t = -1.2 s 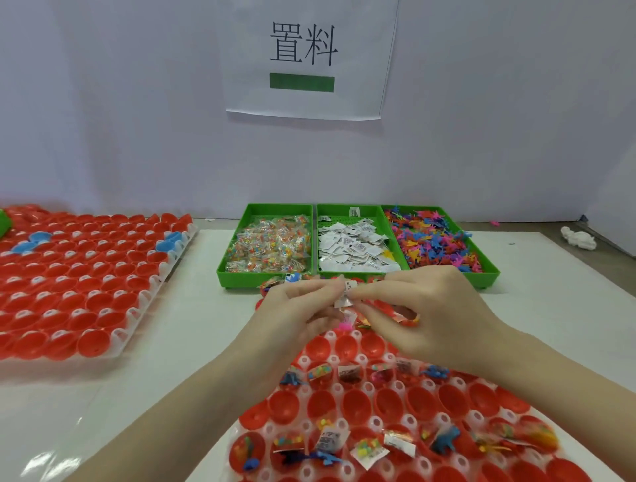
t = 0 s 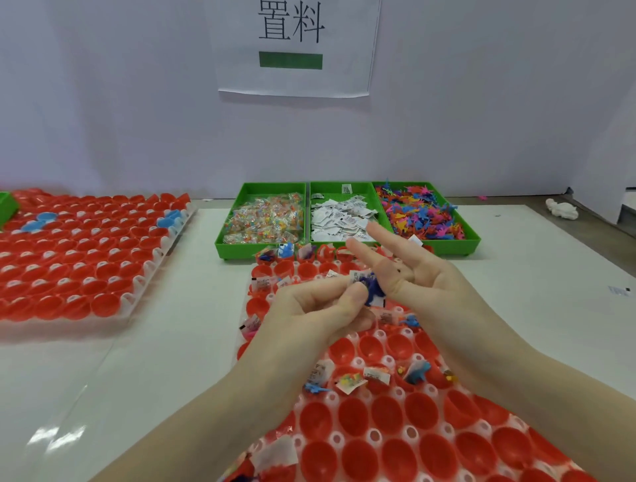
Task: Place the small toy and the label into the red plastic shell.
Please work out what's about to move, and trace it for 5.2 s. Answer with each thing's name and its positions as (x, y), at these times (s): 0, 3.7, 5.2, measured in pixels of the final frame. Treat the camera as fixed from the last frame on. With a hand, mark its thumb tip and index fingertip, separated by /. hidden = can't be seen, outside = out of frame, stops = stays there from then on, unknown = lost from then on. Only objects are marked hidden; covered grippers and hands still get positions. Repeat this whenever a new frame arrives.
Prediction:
dark blue toy: (371, 287) (319, 469) hidden
left hand: (370, 287)/(397, 279) (332, 420)/(297, 432) (245, 213)/(245, 200)
right hand: (375, 262)/(358, 212) (374, 287)/(380, 300) (434, 213)/(439, 218)

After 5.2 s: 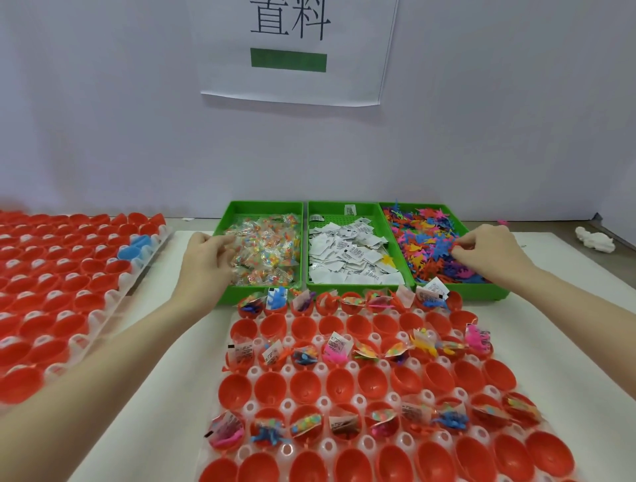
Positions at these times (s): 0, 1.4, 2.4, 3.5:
white paper label: hidden (380, 227) (381, 356) (390, 365)
left hand: (228, 243)/(228, 227) (248, 262)/(256, 253) outside/(437, 430) outside
right hand: (457, 246)/(462, 252) (377, 218)/(380, 224) (401, 457)/(389, 438) outside

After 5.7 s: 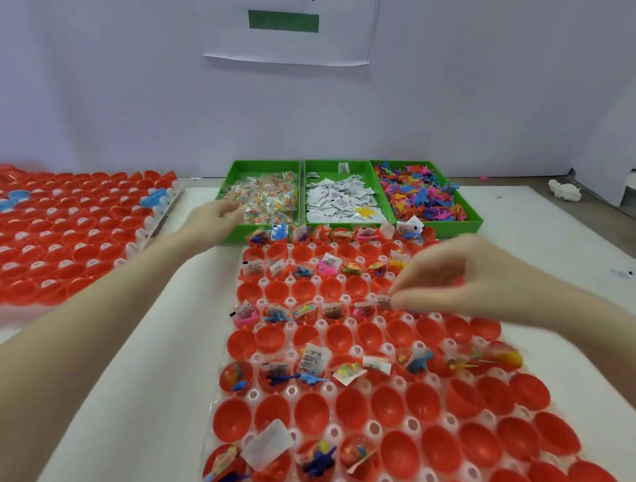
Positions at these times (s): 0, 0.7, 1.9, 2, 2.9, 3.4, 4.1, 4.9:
pink toy animal: hidden hidden hidden hidden hidden hidden (393, 231) (425, 322)
white paper label: hidden hidden hidden hidden hidden (342, 192) (337, 253) (408, 333)

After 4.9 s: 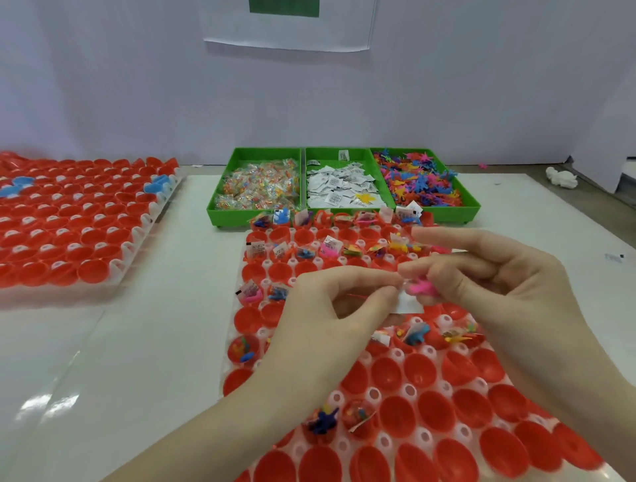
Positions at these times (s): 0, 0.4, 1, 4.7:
pink toy animal: (422, 288) (429, 297) (422, 373) hidden
white paper label: (406, 302) (424, 325) hidden hidden
left hand: (396, 291)/(422, 291) (433, 305)/(453, 292) (426, 371)/(425, 347) unknown
right hand: (433, 274)/(410, 231) (428, 318)/(429, 245) (408, 392)/(402, 378) unknown

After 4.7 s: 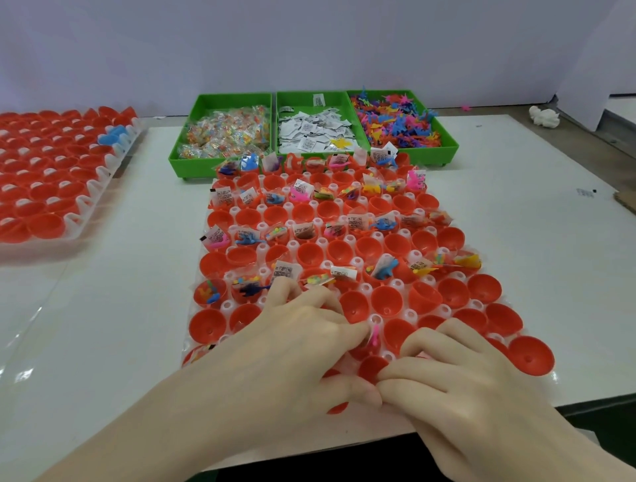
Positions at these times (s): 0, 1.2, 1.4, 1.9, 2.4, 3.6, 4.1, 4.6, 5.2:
red-orange toy: hidden hidden hidden hidden hidden hidden (323, 115) (284, 81) (307, 73)
white paper label: hidden hidden hidden hidden hidden hidden (306, 128) (250, 107) (262, 87)

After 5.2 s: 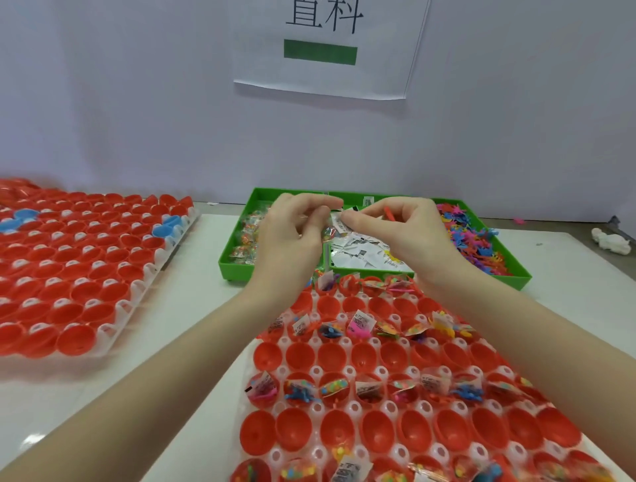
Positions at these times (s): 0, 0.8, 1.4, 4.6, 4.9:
red-orange toy: (390, 214) (480, 254) (597, 462) hidden hidden
white paper label: (338, 221) (408, 282) outside hidden hidden
left hand: (324, 203)/(345, 198) (441, 307)/(424, 257) outside/(619, 436) (282, 243)/(266, 246) (262, 211)/(253, 217)
right hand: (337, 211)/(348, 225) (477, 243)/(449, 212) outside/(605, 464) (510, 273)/(505, 285) (458, 253)/(462, 238)

